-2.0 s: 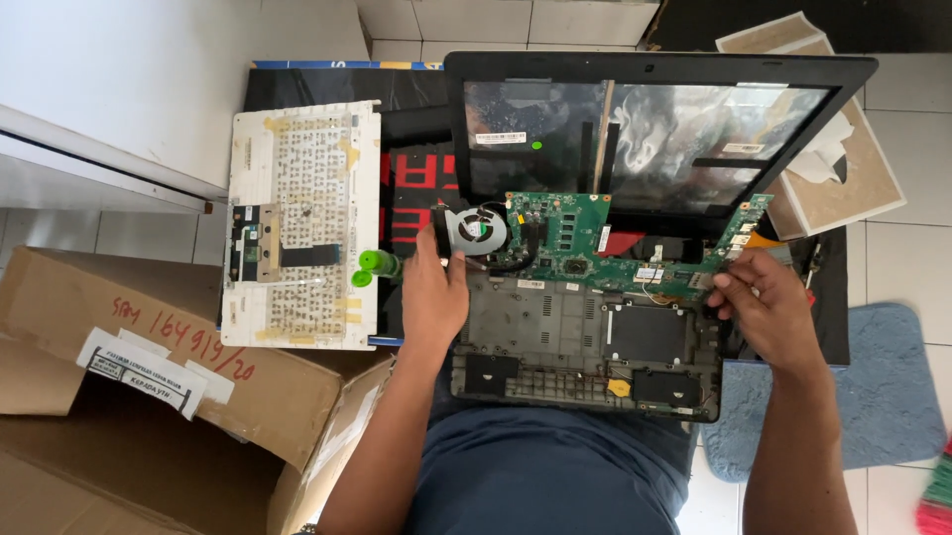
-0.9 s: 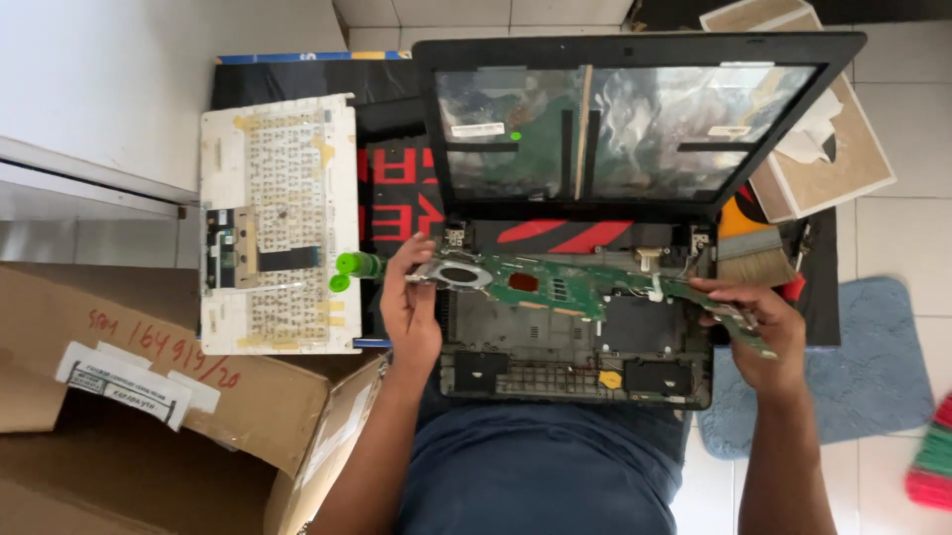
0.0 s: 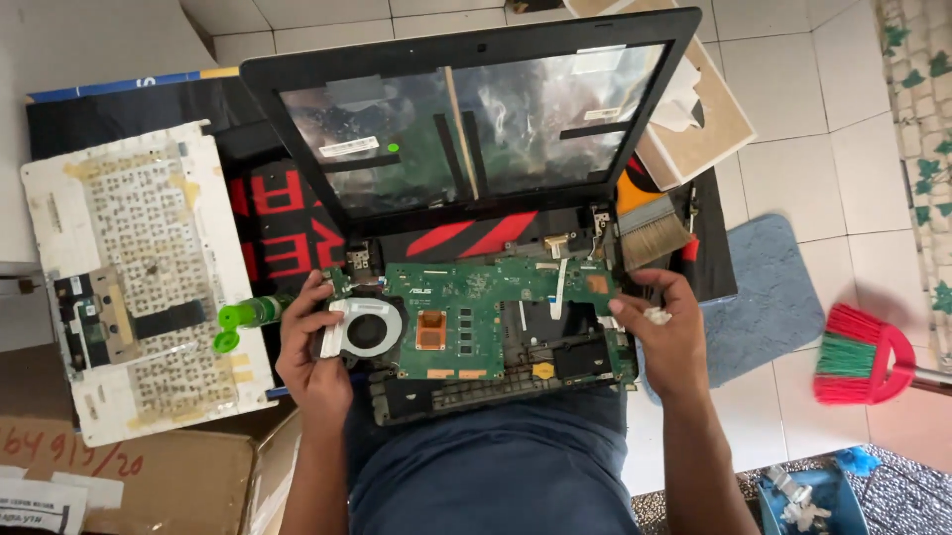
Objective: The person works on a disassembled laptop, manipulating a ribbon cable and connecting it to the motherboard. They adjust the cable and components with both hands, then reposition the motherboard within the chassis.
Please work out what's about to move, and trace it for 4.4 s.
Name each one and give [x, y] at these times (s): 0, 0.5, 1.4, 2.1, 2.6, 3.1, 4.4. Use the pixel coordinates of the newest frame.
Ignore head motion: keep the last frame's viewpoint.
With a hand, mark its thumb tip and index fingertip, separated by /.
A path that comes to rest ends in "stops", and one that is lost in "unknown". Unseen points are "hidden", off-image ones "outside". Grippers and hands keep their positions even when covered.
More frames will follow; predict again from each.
left hand: [342, 323]/[344, 320] [351, 341]/[356, 319] [350, 356]/[327, 300] [346, 346]/[330, 306] [355, 353]/[336, 309] [361, 334]/[338, 292] [349, 332]/[331, 291]
right hand: [617, 305]/[640, 277] [609, 320]/[622, 287] [609, 309]/[611, 274] [613, 304]/[615, 275] [617, 302]/[622, 274] [617, 293]/[624, 271] [602, 315]/[619, 283]

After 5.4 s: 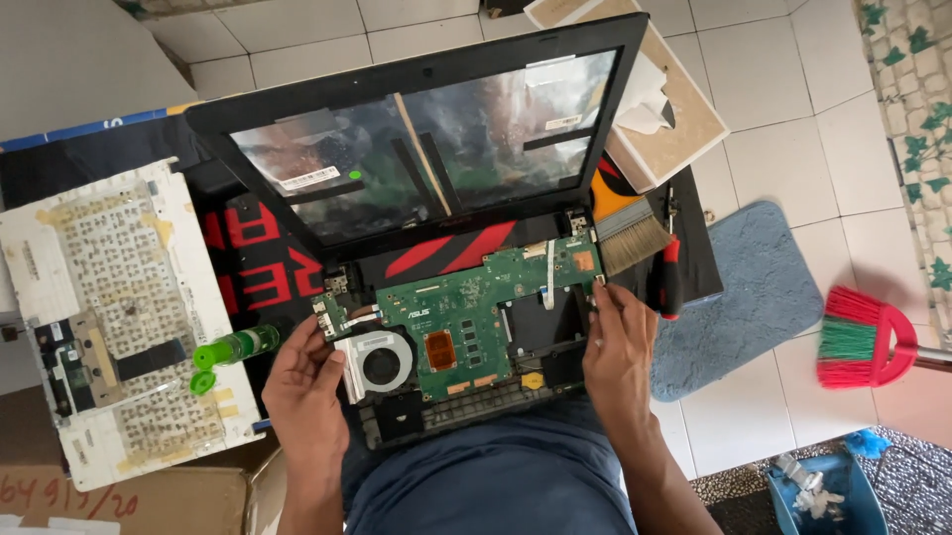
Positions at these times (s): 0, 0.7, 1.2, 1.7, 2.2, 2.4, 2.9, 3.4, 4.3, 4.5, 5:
left hand: [341, 359]/[320, 319] [344, 363]/[318, 323] [327, 356]/[302, 323] [324, 358]/[300, 325] [321, 359]/[297, 326] [321, 358]/[297, 325] [322, 357]/[298, 323] [322, 355]/[299, 319] [324, 355]/[300, 321] [326, 355]/[303, 323] [331, 353]/[308, 328]
right hand: [594, 317]/[594, 286] [591, 317]/[592, 285] [623, 336]/[620, 317] [631, 359]/[626, 347] [597, 377]/[617, 361] [603, 377]/[615, 373] [612, 378]/[616, 374] [609, 379]/[614, 377] [607, 374]/[614, 370] [604, 367]/[616, 367] [604, 360]/[620, 360]

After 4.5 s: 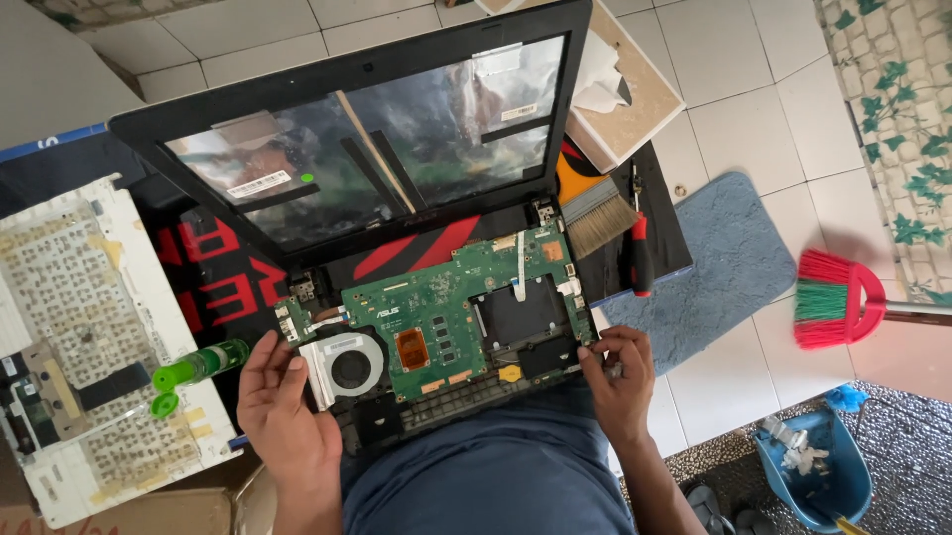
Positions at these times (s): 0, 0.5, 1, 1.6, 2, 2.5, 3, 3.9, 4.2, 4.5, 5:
left hand: [298, 366]/[273, 336] [303, 364]/[277, 340] [309, 365]/[279, 338] [318, 366]/[282, 338] [320, 370]/[281, 343] [327, 366]/[286, 339] [329, 368]/[288, 342] [322, 386]/[289, 342] [315, 386]/[284, 341] [327, 386]/[266, 346] [310, 358]/[283, 324]
right hand: [584, 353]/[595, 353] [584, 347]/[599, 346] [585, 343]/[592, 341] [597, 344]/[603, 336] [591, 345]/[599, 340] [593, 347]/[599, 343] [596, 330]/[613, 318] [432, 387]/[426, 358] [417, 396]/[402, 366] [407, 399]/[397, 370] [408, 380]/[397, 359]

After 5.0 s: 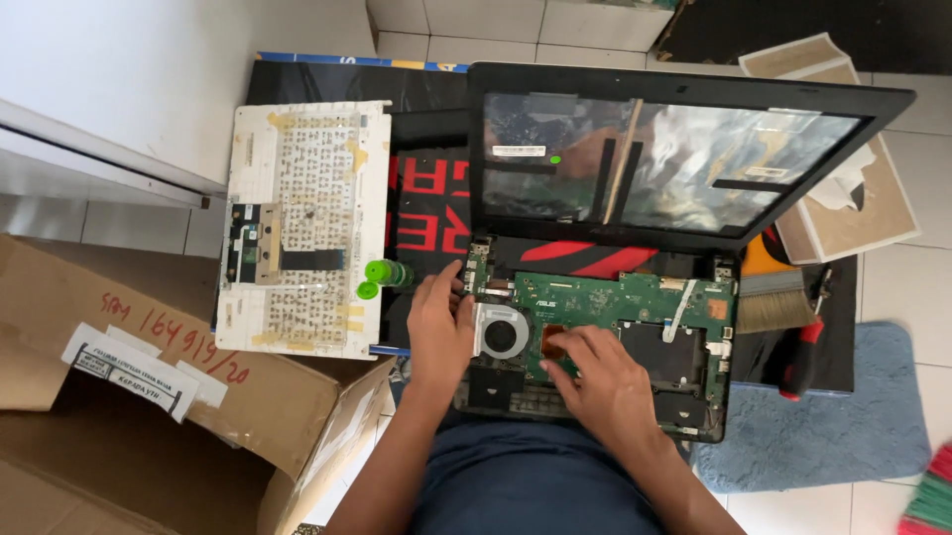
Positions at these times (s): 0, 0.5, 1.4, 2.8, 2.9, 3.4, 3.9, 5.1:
left hand: [467, 305]/[460, 267] [469, 296]/[471, 263] [472, 291]/[462, 260] [463, 315]/[475, 274] [462, 316]/[470, 273] [563, 348]/[564, 300] [586, 331]/[573, 284] [609, 277]/[597, 280]
right hand: [550, 363]/[552, 340] [557, 372]/[566, 345] [495, 286]/[488, 269] [710, 375]/[709, 356] [741, 389]/[741, 371] [693, 389]/[692, 364] [627, 338]/[618, 294] [725, 349]/[732, 340]

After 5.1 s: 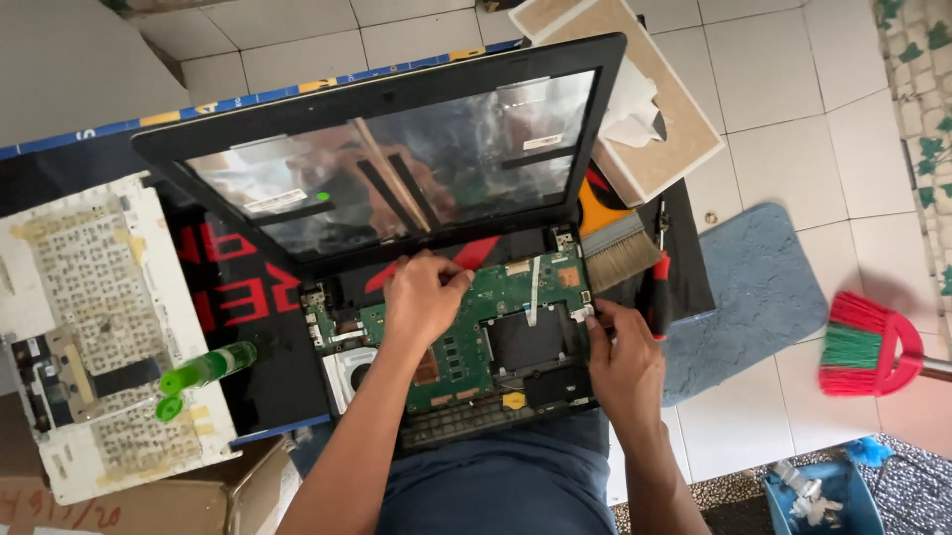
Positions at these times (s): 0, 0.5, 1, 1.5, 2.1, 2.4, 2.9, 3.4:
left hand: [468, 281]/[462, 286] [478, 286]/[463, 287] [492, 298]/[463, 288] [496, 297]/[459, 294] [498, 299]/[460, 289] [499, 299]/[462, 290] [503, 286]/[491, 263] [513, 266]/[509, 261]
right hand: [592, 319]/[597, 307] [585, 315]/[594, 303] [565, 302]/[593, 301] [594, 289]/[609, 292] [518, 271]/[523, 272] [519, 268]/[527, 269] [527, 265]/[524, 263] [521, 310]/[516, 283]

